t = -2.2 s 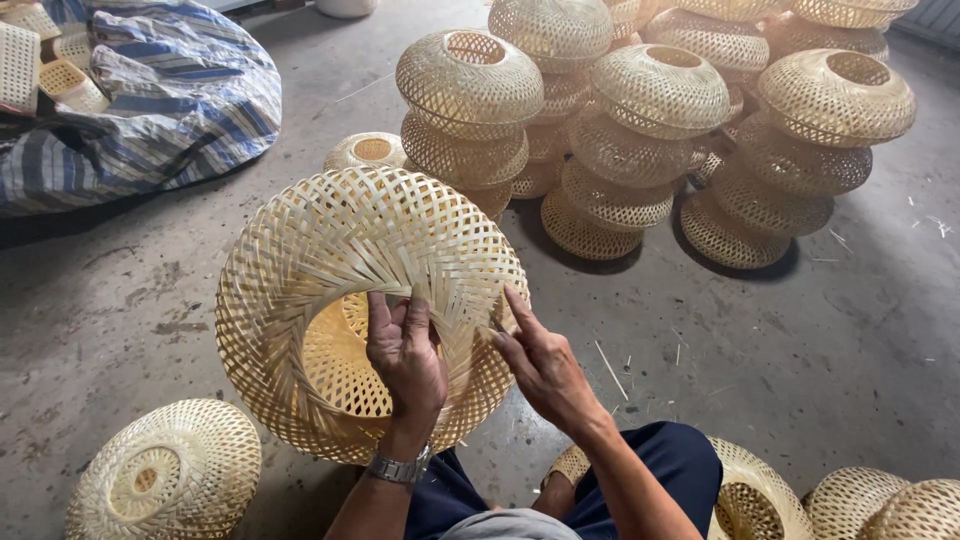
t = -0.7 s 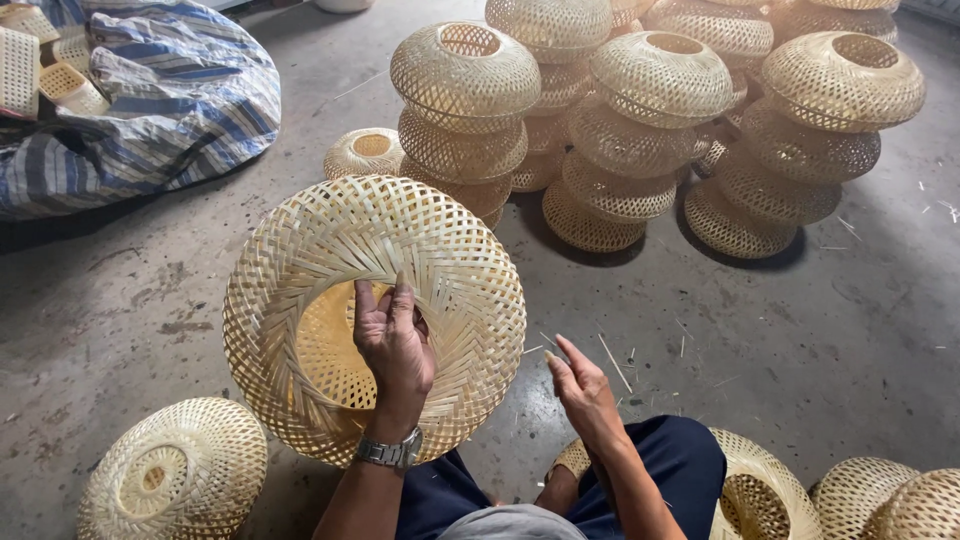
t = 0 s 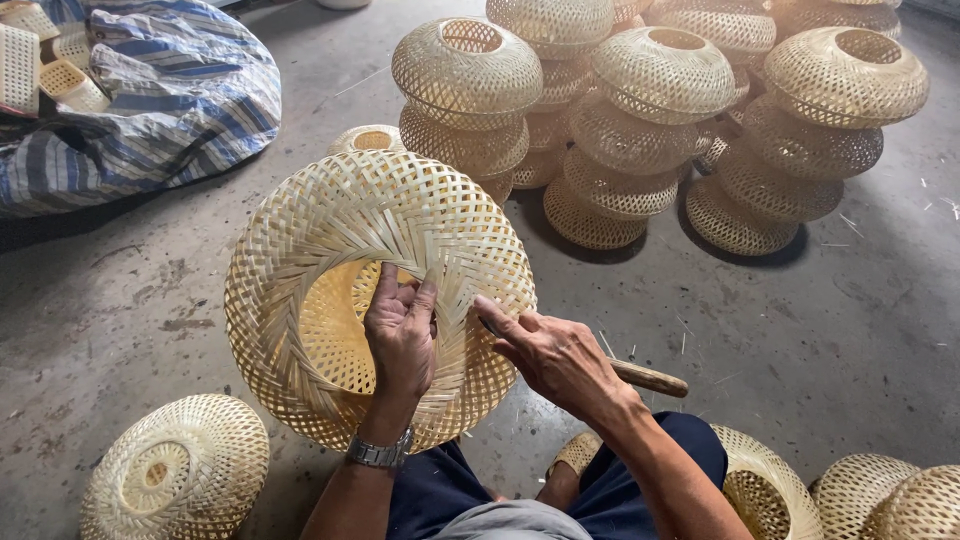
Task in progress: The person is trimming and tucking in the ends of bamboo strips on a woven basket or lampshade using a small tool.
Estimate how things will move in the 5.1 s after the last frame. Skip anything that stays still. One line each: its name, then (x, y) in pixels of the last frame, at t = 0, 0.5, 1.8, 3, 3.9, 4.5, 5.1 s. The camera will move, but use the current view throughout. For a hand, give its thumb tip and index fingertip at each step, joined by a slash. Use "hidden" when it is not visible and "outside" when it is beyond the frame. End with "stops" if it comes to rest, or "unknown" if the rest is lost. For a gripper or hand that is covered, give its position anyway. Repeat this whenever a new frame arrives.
round woven bamboo lampshade: (379, 300) (390, 303) (385, 316) (408, 304) (418, 316) (417, 311) (428, 286)
wooden-handled knife: (622, 370) (588, 418) (607, 419) (632, 376) (635, 343) (590, 410) (576, 434)
left hand: (429, 283)/(407, 246) (425, 277)/(407, 246) (428, 292)/(401, 256) (470, 311)/(417, 251) (471, 341)/(431, 272) (452, 336)/(424, 263) (412, 281)/(405, 262)
right hand: (495, 351)/(481, 300) (471, 414)/(446, 380) (471, 357)/(456, 318) (520, 352)/(518, 282) (526, 361)/(488, 342) (552, 339)/(540, 334) (518, 363)/(540, 314)

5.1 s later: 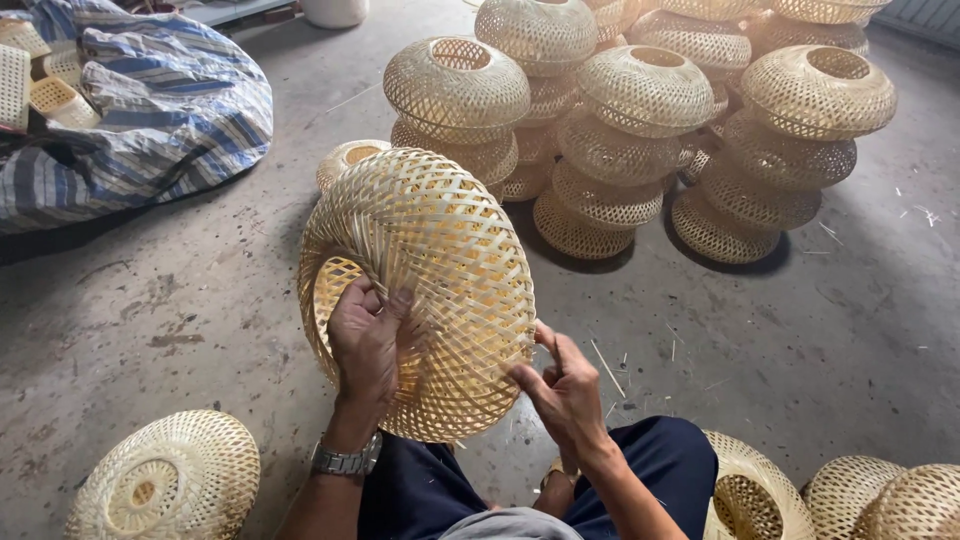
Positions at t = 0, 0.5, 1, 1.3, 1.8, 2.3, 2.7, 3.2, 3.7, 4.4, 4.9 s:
round woven bamboo lampshade: (418, 294) (415, 305) (424, 303) (434, 309) (425, 281) (430, 283) (435, 281) (436, 292) stops
wooden-handled knife: (567, 438) hidden hidden hidden (618, 350) (617, 346) (591, 341) (557, 335) (556, 339) (564, 382) hidden
left hand: (403, 289)/(396, 271) (416, 292)/(408, 274) (423, 293)/(417, 274) (425, 292)/(422, 271) (444, 287)/(437, 265) (449, 286)/(442, 264) (445, 290)/(441, 264) (449, 304)/(448, 275) (452, 306)/(451, 274) (413, 287)/(421, 277) (426, 292)/(422, 282)
right hand: (509, 369)/(529, 320) (509, 351)/(517, 333) (521, 342)/(526, 303) (520, 342)/(526, 304) (523, 328)/(535, 308) (528, 335)/(536, 307) (539, 322)/(547, 305) (534, 340)/(525, 307) (536, 348)/(524, 321) (518, 342)/(535, 290) (516, 333)/(534, 294)

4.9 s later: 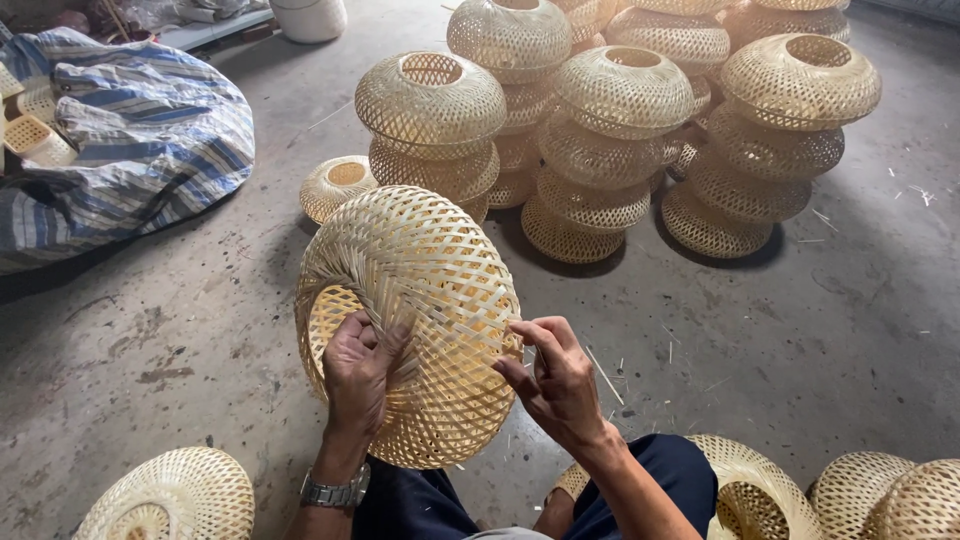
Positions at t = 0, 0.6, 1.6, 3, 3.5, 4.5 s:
round woven bamboo lampshade: (408, 326) (422, 345) (429, 346) (413, 325) (405, 319) (422, 332)
wooden-handled knife: hidden hidden hidden (559, 400) (556, 413) (567, 420)
left hand: (401, 325)/(398, 313) (400, 330)/(401, 313) (407, 332)/(411, 314) (407, 353)/(402, 334) (437, 365)/(431, 344) (412, 296)/(425, 286)
right hand: (496, 362)/(513, 320) (524, 359)/(516, 319) (520, 368)/(512, 335) (508, 384)/(522, 350) (509, 363)/(508, 331) (531, 363)/(529, 337)

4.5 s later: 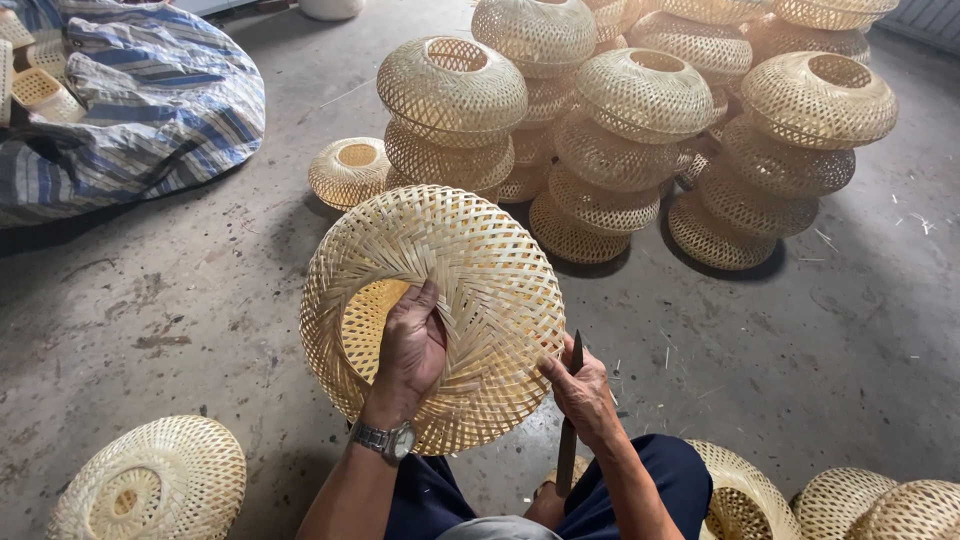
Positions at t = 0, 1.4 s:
round woven bamboo lampshade: (432, 318) (409, 300)
left hand: (425, 282)/(438, 272) (432, 326)/(426, 299)
right hand: (539, 357)/(536, 332) (557, 370)/(550, 354)

